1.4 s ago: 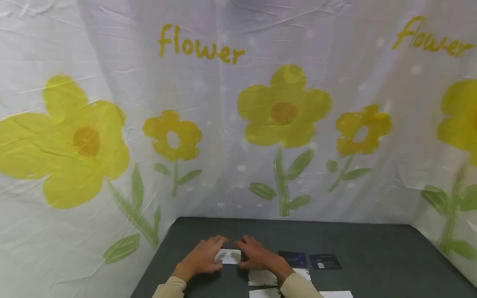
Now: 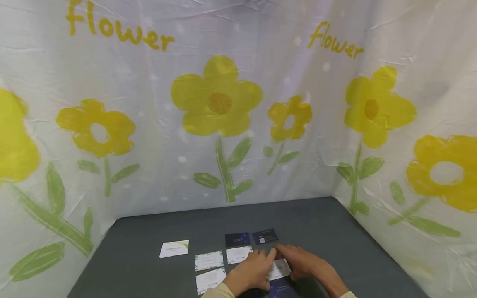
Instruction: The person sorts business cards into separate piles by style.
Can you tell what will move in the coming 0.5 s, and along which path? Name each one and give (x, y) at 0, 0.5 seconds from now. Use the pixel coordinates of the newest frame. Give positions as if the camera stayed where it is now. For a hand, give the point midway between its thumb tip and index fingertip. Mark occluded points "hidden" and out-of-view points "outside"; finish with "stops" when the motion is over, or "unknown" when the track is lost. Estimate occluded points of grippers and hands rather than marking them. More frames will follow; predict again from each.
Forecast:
white business card with yellow stripe: (277, 269) (265, 260)
left hand: (266, 270) (253, 259)
right hand: (278, 264) (267, 254)

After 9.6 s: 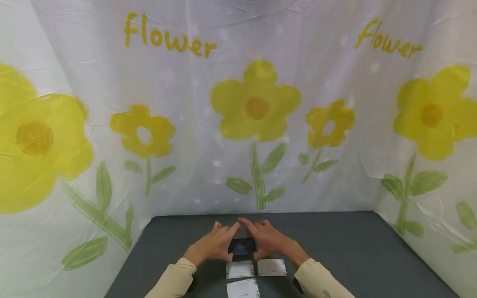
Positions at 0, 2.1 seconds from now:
left hand: (233, 243) (297, 291)
right hand: (242, 237) (303, 290)

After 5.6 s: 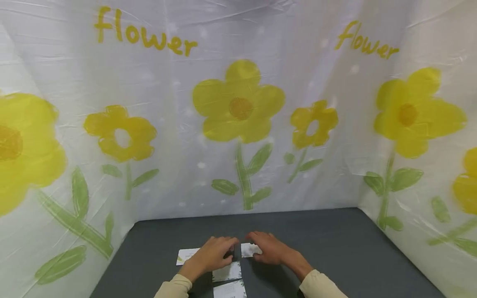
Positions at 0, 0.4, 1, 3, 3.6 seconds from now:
white business card with leafy border: (227, 272) (226, 271) (230, 264) (249, 250) (249, 250)
white business card with leafy border: (230, 291) (230, 291) (230, 291) (232, 292) (245, 269)
left hand: (232, 248) (215, 273) (220, 261) (223, 291) (232, 265)
right hand: (243, 246) (226, 270) (231, 258) (228, 284) (244, 257)

